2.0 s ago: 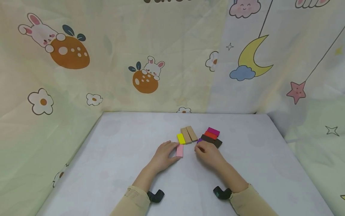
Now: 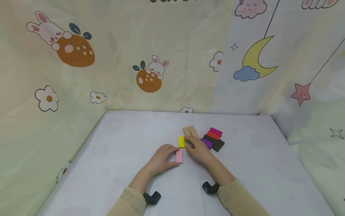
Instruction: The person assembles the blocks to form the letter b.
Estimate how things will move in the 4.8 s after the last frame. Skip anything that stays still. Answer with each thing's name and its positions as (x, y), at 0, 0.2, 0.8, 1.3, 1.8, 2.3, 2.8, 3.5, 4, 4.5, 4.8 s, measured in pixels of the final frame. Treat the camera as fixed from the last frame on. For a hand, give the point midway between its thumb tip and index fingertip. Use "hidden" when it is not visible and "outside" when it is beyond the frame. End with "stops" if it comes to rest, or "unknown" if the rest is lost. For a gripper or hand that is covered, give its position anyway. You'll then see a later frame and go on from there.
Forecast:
right hand: (186, 142) (188, 140) (184, 142) (182, 143) (181, 145) (181, 146) (181, 147) (185, 145) (189, 140) stops

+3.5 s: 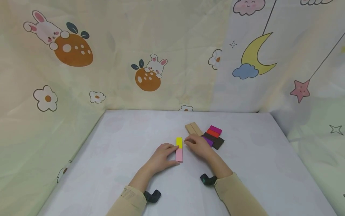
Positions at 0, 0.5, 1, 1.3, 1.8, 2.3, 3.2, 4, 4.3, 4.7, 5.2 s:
plain wooden block: (190, 130) (190, 129) (187, 134) (186, 134) (185, 134) (185, 135) (185, 135) (183, 130) (180, 129) stops
right hand: (185, 143) (189, 139) (190, 139) (189, 138) (187, 135) (186, 134) (186, 136) (183, 131) (180, 130) stops

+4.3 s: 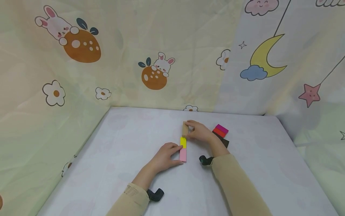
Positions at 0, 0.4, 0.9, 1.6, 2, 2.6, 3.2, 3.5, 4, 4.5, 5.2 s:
plain wooden block: (200, 126) (200, 126) (200, 126) (200, 126) (200, 126) (199, 128) (197, 132) (194, 135) stops
right hand: (185, 130) (183, 130) (184, 129) (184, 129) (187, 132) (197, 139) (196, 139) (195, 139) (197, 135) stops

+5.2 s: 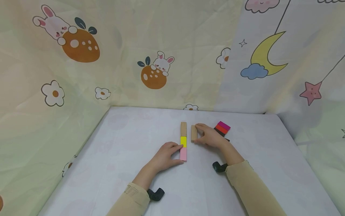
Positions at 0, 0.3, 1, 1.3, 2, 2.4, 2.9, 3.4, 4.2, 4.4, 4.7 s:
plain wooden block: (194, 133) (194, 127) (190, 120) (188, 116) (185, 115) (185, 116) (184, 118) stops
right hand: (195, 133) (195, 127) (192, 119) (190, 116) (186, 115) (186, 116) stops

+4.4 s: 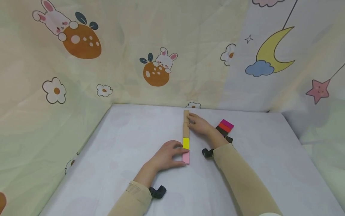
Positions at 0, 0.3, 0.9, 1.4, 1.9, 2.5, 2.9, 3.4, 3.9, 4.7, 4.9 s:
dark brown block: (229, 140) (229, 140) (229, 140) (229, 140) (229, 140) (226, 144) (228, 143) (224, 147) (225, 147) (223, 146) (218, 144)
right hand: (189, 120) (189, 120) (191, 119) (190, 119) (194, 123) (225, 135) (238, 136) (232, 142) (228, 149) (226, 148) (221, 147)

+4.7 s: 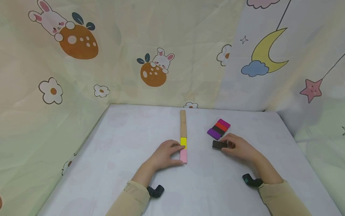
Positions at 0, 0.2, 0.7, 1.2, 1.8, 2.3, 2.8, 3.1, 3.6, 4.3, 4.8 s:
dark brown block: (219, 145) (215, 143) (204, 135) (195, 130) (195, 125) stops
right hand: (223, 147) (218, 146) (206, 137) (197, 131) (197, 126) stops

